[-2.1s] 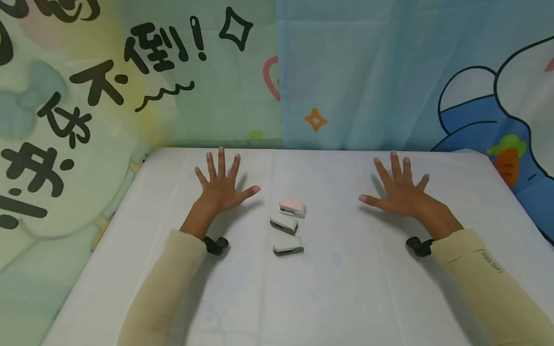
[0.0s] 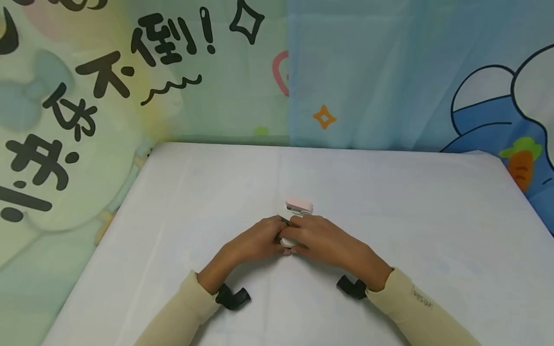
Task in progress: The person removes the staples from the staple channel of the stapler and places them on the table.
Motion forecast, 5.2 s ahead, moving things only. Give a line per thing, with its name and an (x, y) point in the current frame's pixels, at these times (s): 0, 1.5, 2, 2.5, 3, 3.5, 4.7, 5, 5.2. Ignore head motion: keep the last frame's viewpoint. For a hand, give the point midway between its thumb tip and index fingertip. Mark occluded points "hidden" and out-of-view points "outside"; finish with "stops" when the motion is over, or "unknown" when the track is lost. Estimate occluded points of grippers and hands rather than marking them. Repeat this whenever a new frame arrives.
white and gray mini stapler: (289, 244) (301, 246) (300, 245) (291, 246) (290, 245) (290, 246) (291, 246) (303, 247) (303, 246)
small strip of staples: hidden hidden hidden hidden hidden hidden hidden (304, 221) (312, 210)
right hand: (299, 244) (328, 245) (321, 237) (304, 241) (307, 248) (308, 248) (307, 239) (316, 223) (324, 211)

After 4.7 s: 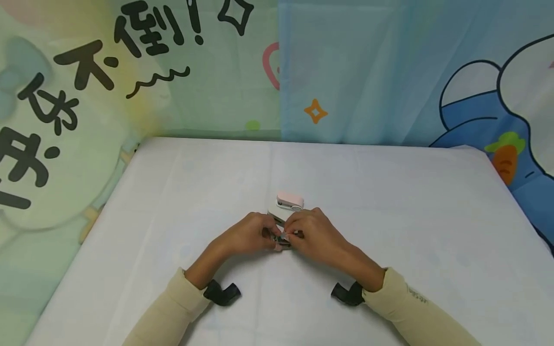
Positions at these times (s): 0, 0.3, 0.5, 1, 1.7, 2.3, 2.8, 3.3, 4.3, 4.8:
white and gray mini stapler: (282, 241) (294, 243) (294, 242) (294, 242) (295, 244) (294, 244) (293, 244) (296, 241) (306, 242) (320, 209)
small strip of staples: hidden (295, 216) (303, 204) (311, 175) (308, 169) (317, 171) stops
left hand: (291, 242) (289, 242) (289, 243) (289, 243) (288, 242) (288, 242) (288, 243) (292, 243) (302, 245) (319, 216)
right hand: (298, 234) (307, 219) (315, 206) (324, 176) (322, 168) (332, 173) (338, 176) (318, 203) (337, 237) (350, 206)

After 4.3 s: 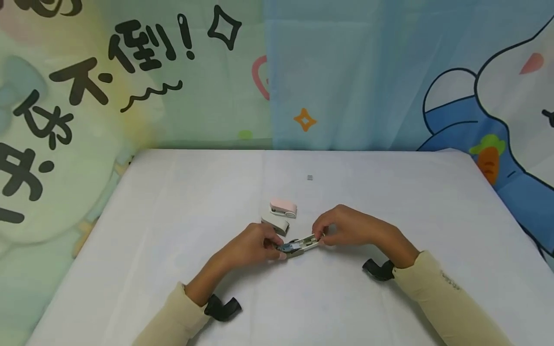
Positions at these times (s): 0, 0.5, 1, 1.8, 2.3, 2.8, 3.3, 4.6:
white and gray mini stapler: (299, 246) (312, 213) (322, 183) (352, 185) stops
left hand: (294, 250) (310, 220) (320, 188) (346, 190) (348, 191) (345, 183) (309, 184) (282, 222)
right hand: (329, 239) (341, 209) (349, 180) (378, 179) (377, 180) (359, 173) (327, 187) (281, 222)

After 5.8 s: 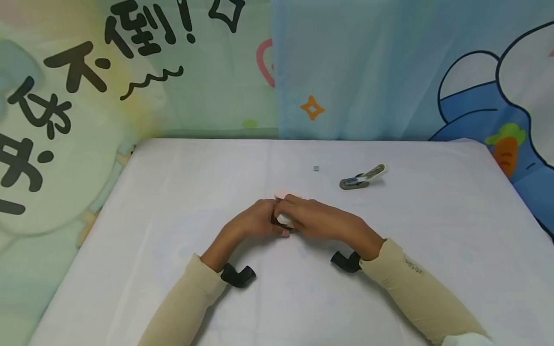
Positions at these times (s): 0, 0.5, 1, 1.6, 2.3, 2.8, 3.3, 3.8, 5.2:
white and gray mini stapler: (284, 221) (288, 220) (296, 222) (298, 221) (284, 220) (282, 220) (281, 220) (286, 224) (299, 226)
small strip of staples: hidden hidden hidden hidden hidden hidden hidden (289, 218) (314, 182)
right hand: (295, 219) (298, 214) (322, 219) (317, 213) (301, 222) (298, 222) (296, 223) (301, 219) (326, 183)

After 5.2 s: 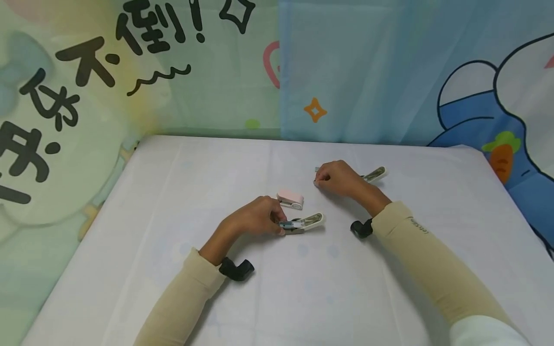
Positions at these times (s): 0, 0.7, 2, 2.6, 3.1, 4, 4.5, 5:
white and gray mini stapler: (300, 225) (300, 225) (341, 205) (370, 201) stops
left hand: (295, 228) (295, 228) (335, 212) (361, 207) (363, 207) (333, 175) (298, 187) (294, 199)
right hand: (327, 184) (336, 182) (356, 202) (385, 197) (389, 195) (345, 163) (303, 176) (291, 192)

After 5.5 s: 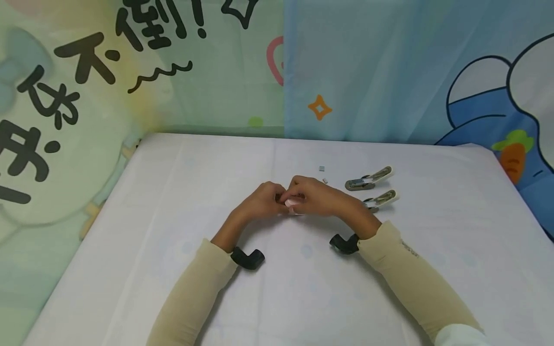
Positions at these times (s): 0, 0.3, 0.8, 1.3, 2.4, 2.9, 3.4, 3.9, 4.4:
pink mini stapler: (293, 205) (293, 206) (300, 205) (305, 208) (296, 212) (292, 213) stops
right hand: (297, 204) (298, 206) (308, 202) (335, 205) (304, 208) (303, 211) stops

